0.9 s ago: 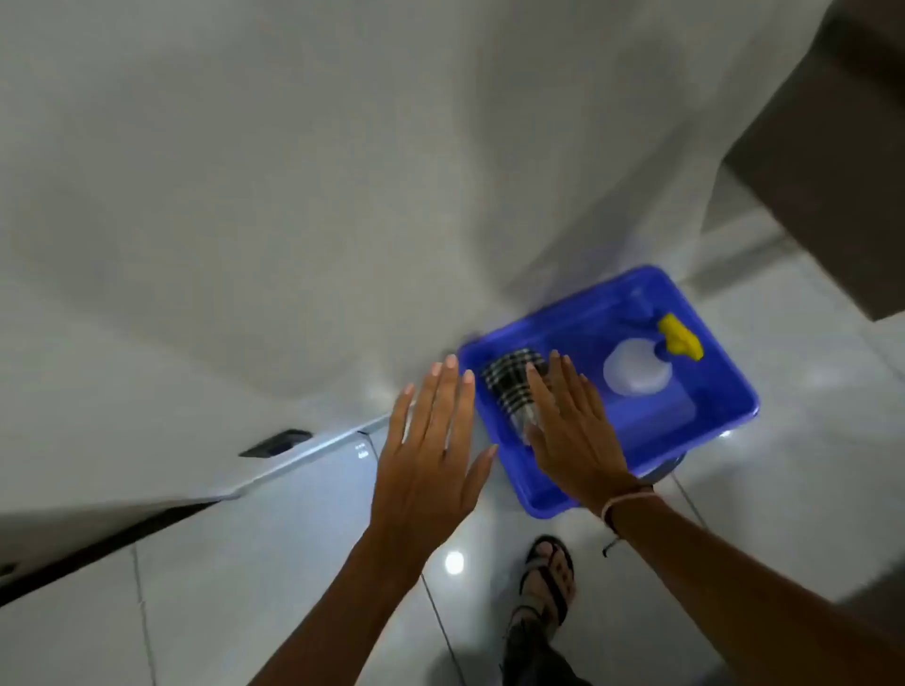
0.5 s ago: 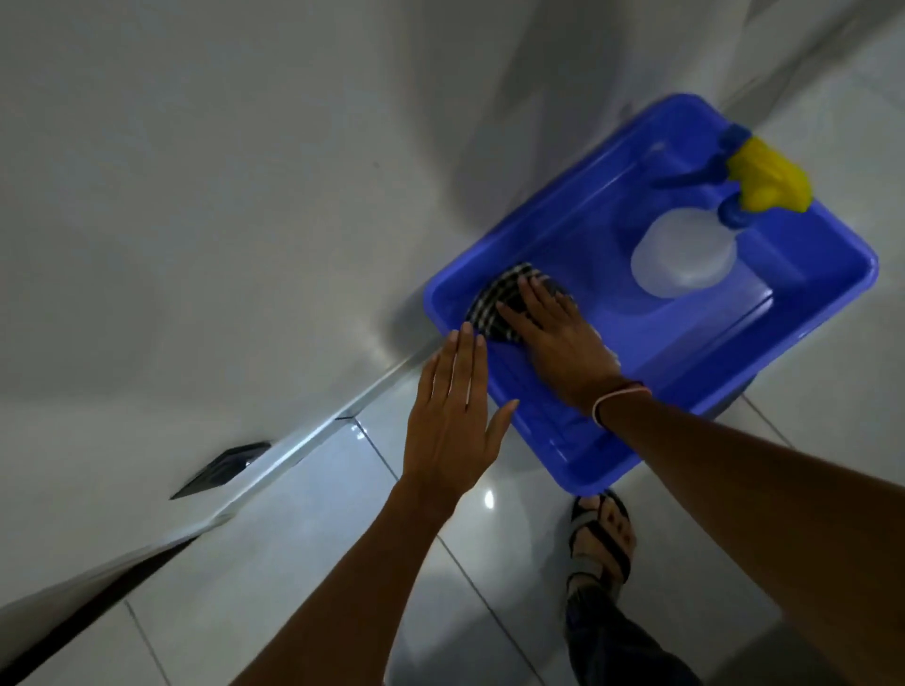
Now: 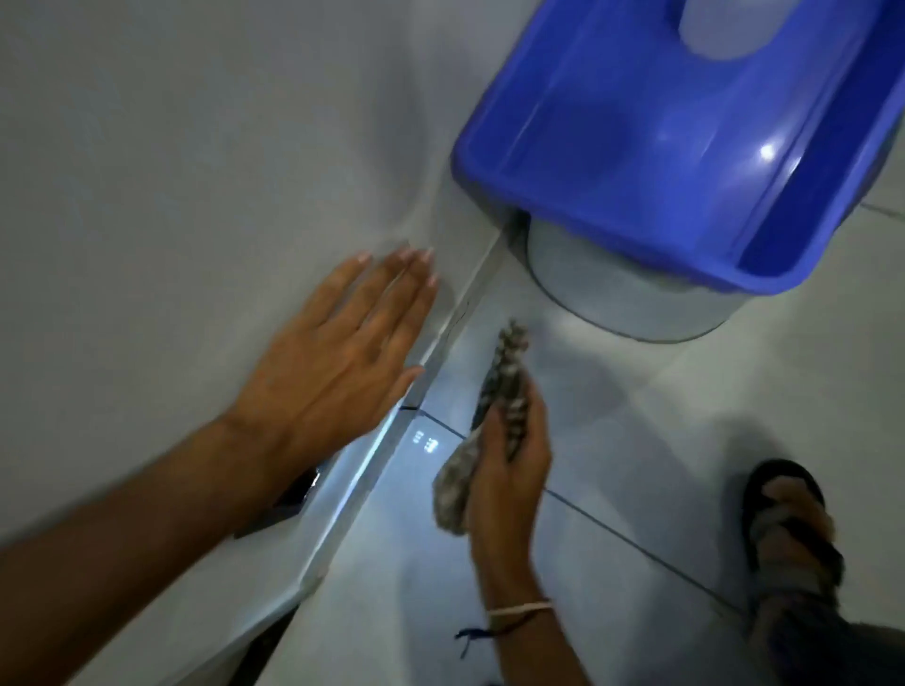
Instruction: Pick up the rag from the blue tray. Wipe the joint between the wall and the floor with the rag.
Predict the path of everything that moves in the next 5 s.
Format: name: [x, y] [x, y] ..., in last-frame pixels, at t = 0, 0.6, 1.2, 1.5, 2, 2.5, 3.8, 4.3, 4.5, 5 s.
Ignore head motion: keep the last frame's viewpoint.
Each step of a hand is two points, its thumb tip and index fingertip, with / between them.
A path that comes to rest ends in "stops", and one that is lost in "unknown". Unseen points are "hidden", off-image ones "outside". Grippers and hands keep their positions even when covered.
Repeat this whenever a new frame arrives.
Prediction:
checkered rag: [484, 424] [437, 357] [419, 403] [485, 289] [486, 293] [457, 337] [448, 350] [376, 477] [380, 468] [387, 455]
left hand: [414, 341]/[407, 257] [417, 318]/[444, 243] [425, 310]/[450, 237] [430, 313]/[455, 238] [428, 310]/[454, 235] [430, 312]/[455, 236] [383, 358]/[402, 297] [295, 508]/[258, 472] [284, 502]/[265, 474] [279, 487]/[271, 465]
right hand: [499, 412]/[509, 372] [412, 362]/[451, 344] [391, 404]/[431, 368] [471, 273]/[487, 263] [469, 271]/[480, 270] [420, 331]/[474, 304] [415, 354]/[451, 327] [328, 494]/[387, 444] [336, 488]/[390, 441] [349, 467]/[393, 428]

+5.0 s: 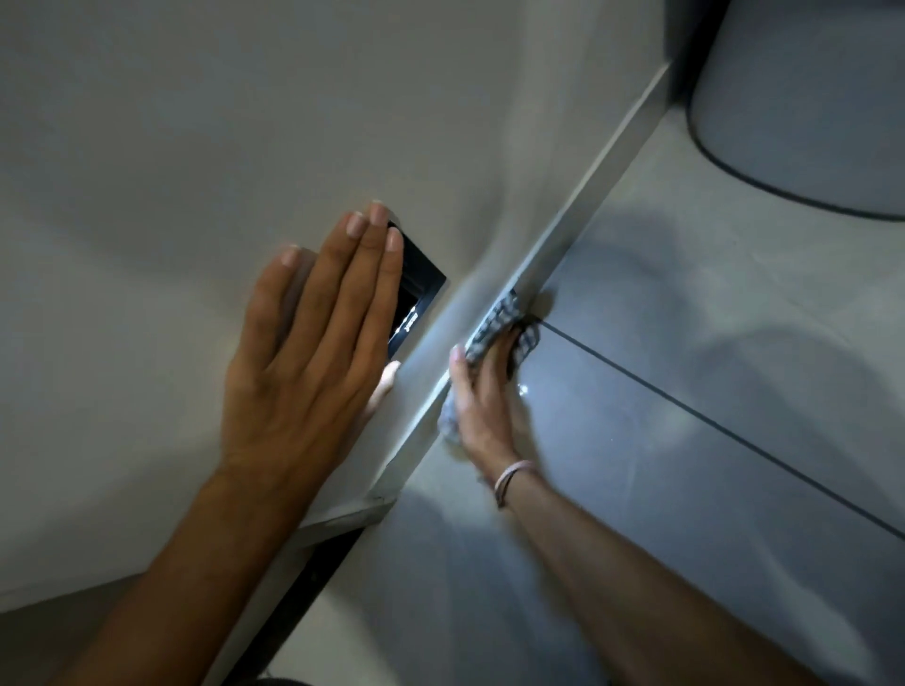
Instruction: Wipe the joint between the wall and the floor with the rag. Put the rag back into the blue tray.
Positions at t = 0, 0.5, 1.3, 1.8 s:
checkered rag: [488, 351] [493, 339] [536, 313] outside
left hand: [363, 316]/[363, 226] [364, 308]/[370, 224] [468, 292]/[402, 188] outside
right hand: [445, 344]/[495, 326] [463, 325]/[505, 311] [556, 300]/[540, 302] outside

